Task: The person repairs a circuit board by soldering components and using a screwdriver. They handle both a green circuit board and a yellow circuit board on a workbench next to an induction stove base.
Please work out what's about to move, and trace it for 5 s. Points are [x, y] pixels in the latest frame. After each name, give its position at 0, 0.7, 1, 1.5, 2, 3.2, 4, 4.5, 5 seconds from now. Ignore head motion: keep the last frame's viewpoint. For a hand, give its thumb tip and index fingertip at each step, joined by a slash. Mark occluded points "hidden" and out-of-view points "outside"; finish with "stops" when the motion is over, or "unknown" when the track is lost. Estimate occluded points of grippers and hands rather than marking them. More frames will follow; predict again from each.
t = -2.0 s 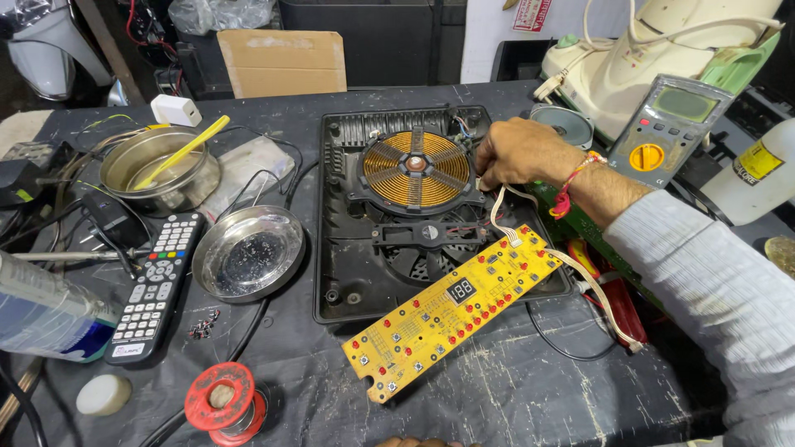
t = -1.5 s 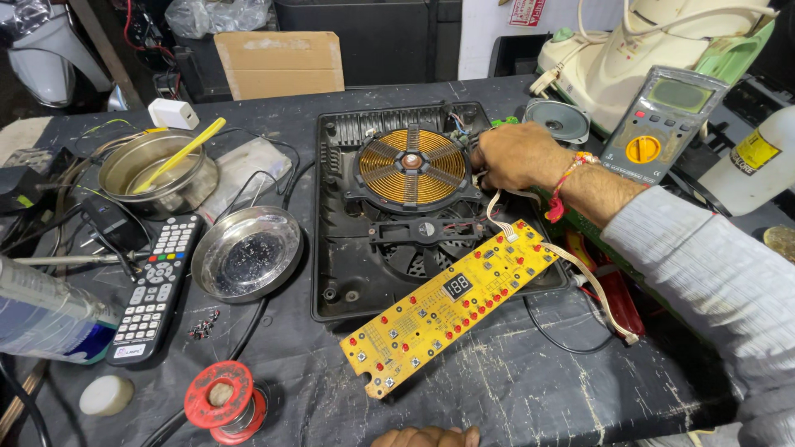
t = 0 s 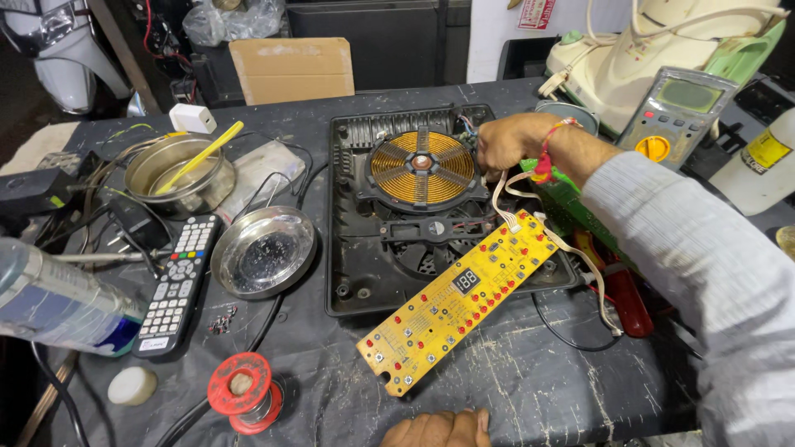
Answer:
yellow display circuit board with green back: [457, 302] [459, 284] [457, 300] [522, 310] [651, 435] [487, 342] [475, 340] stops
cream ribbon cable with white connector: [497, 196] [480, 185] [494, 182] [637, 255] [656, 356] outside hidden hidden hidden
left hand: [481, 416]/[466, 415] [473, 402]/[462, 407] [487, 427]/[474, 426] [515, 359]/[503, 305] outside/[614, 430] outside outside outside outside
right hand: [495, 177]/[495, 180] [485, 161]/[484, 164] [508, 141]/[504, 129] [638, 179]/[634, 140] outside/[639, 387] [527, 438]/[457, 423] outside/[568, 431] outside outside

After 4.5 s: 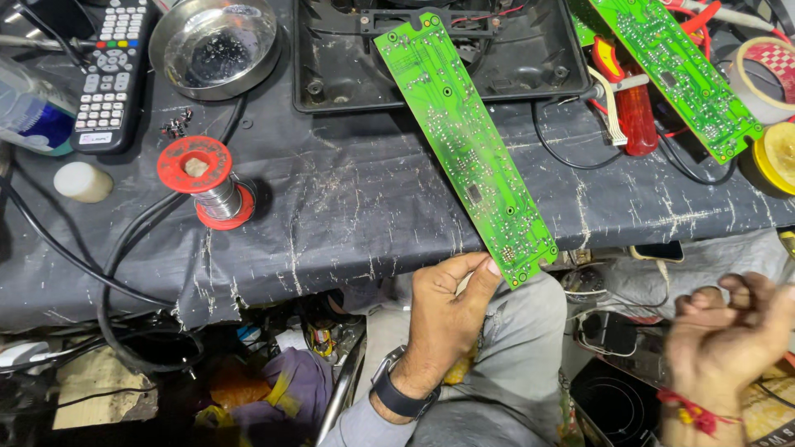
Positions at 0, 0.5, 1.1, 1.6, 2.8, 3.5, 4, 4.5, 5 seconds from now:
yellow display circuit board with green back: [466, 149] [464, 147] [461, 147] [469, 151] [400, 3] [453, 5] outside outside outside
cream ribbon cable with white connector: hidden hidden hidden hidden [417, 173] [484, 127] [544, 85] [638, 87] [719, 89]
yellow-handled soldering iron: hidden outside [793, 342] [714, 357] [768, 64] [692, 31] outside outside outside
left hand: [500, 263]/[508, 258] [493, 260]/[506, 256] [495, 261]/[510, 254] [497, 265]/[510, 260] [463, 153]/[461, 148] [515, 126]/[511, 126] [613, 52]/[597, 63] outside/[767, 22] outside/[782, 144]
right hand: [777, 296]/[746, 287] outside/[790, 276] [794, 376]/[770, 370] [684, 352]/[695, 363] [643, 112]/[766, 46] [634, 89]/[674, 21] outside unknown

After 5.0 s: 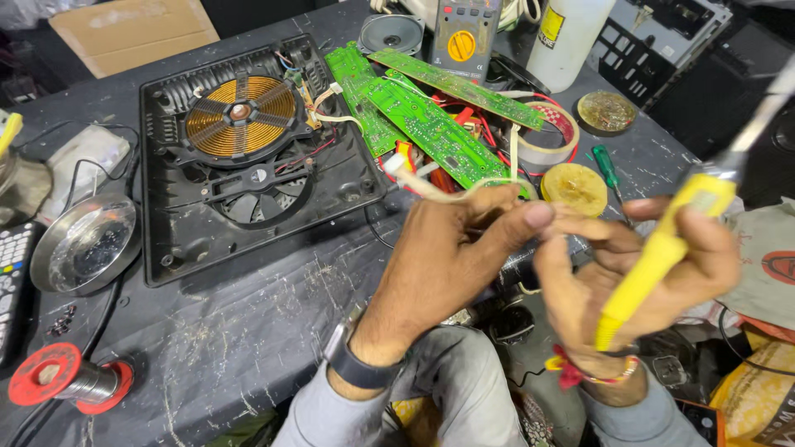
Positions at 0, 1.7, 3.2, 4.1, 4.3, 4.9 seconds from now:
second green and yellow circuit board: [445, 137] hidden [329, 328] [309, 325] [304, 322] [265, 313]
cream ribbon cable with white connector: [457, 196] [228, 420] outside outside outside outside
yellow-handled soldering iron: [689, 211] hidden [343, 227] [316, 230] [316, 226] [354, 292]
left hand: [527, 215]/[514, 225] [283, 380]/[280, 360] [274, 422]/[240, 439] [293, 439]/outside [290, 444]/outside outside/[237, 437]

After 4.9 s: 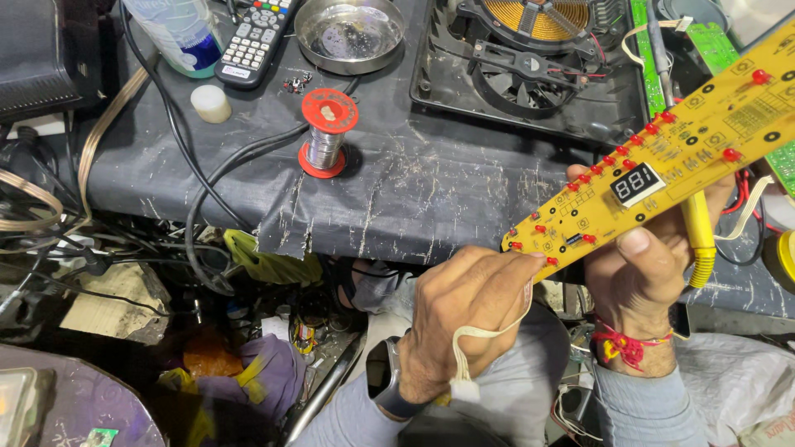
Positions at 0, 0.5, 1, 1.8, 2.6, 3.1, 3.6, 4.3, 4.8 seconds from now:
second green and yellow circuit board: [658, 168] [669, 151] [676, 147] [693, 144] [701, 155] [638, 105] [596, 118] [550, 131] [560, 132]
cream ribbon cable with white connector: [484, 333] [519, 314] [505, 294] [546, 342] [541, 364] [517, 342] [455, 292] [474, 312] [473, 312]
yellow-handled soldering iron: [693, 209] [692, 203] [693, 206] [705, 206] [710, 206] [705, 180] [716, 175] [680, 167] [700, 193]
left hand: [526, 284]/[533, 254] [520, 292]/[555, 236] [539, 280]/[565, 252] [553, 307]/[578, 257] [538, 278]/[554, 225] [538, 269]/[533, 215] [543, 280]/[538, 239] [544, 281]/[557, 217] [546, 290]/[556, 217]
right hand: [627, 233]/[698, 159] [647, 221]/[687, 152] [660, 219]/[687, 157] [675, 214]/[700, 154] [652, 221]/[736, 182] [598, 194]/[716, 170] [590, 193]/[713, 176] [564, 204]/[677, 173] [612, 227]/[702, 209]

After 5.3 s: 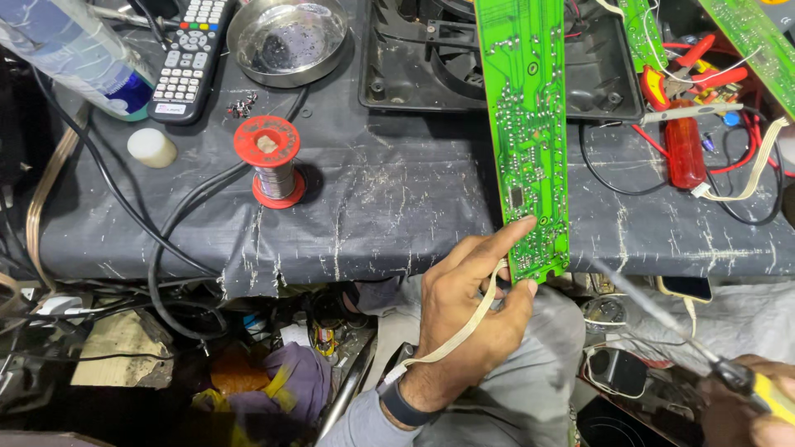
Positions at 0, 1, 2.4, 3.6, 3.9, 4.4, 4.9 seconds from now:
second green and yellow circuit board: [527, 114] [532, 116] [539, 116] [507, 110] [512, 151] [477, 175] [482, 174]
cream ribbon cable with white connector: [466, 330] [469, 337] [472, 336] [468, 272] [449, 320] [433, 340] [446, 340]
yellow-handled soldering iron: [764, 391] [702, 395] [718, 377] outside outside [767, 444] outside
left hand: [526, 288]/[528, 218] [527, 289]/[530, 215] [528, 287]/[536, 218] [522, 277]/[507, 207] [540, 304]/[515, 233] [514, 309]/[498, 249] [519, 313]/[504, 253]
right hand: [741, 382]/[724, 357] [683, 389]/[702, 367] [703, 386]/[718, 356] outside [762, 317]/[762, 313] [700, 422]/[694, 408] outside

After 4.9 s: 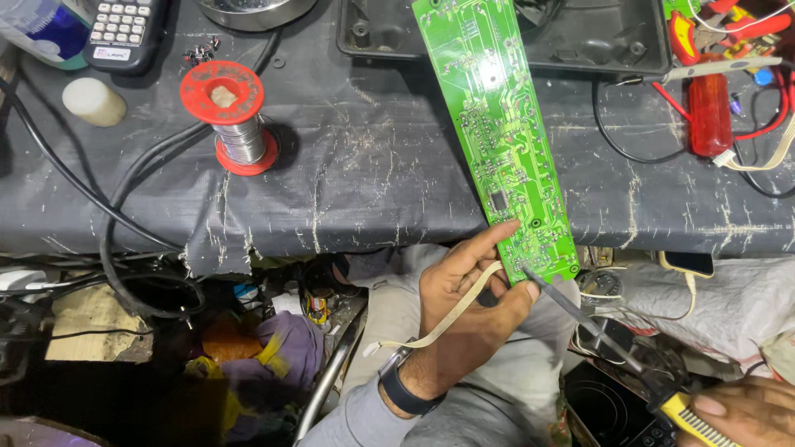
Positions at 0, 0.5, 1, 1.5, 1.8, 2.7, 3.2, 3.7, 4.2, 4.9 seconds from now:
cream ribbon cable with white connector: [450, 318] [454, 320] [469, 330] [472, 330] [472, 332] [463, 321] [471, 298] [466, 303] [473, 320] [477, 324]
yellow-handled soldering iron: [689, 420] [691, 426] [689, 429] [703, 438] [693, 428] outside outside outside [715, 415] [704, 403]
left hand: [531, 290]/[517, 223] [536, 289]/[520, 225] [534, 283]/[527, 226] [540, 285]/[530, 226] [540, 287]/[530, 227] [543, 289]/[525, 226] [551, 286]/[514, 217] [558, 276]/[525, 207] [550, 277]/[529, 213] [548, 277]/[533, 214]
right hand: [688, 436]/[680, 416] [679, 439]/[695, 398] [679, 442]/[667, 416] [677, 430]/[675, 429] [680, 422]/[685, 436] [690, 391]/[699, 374] outside [780, 369]/outside [704, 386]/[723, 365] [689, 397]/[705, 375]

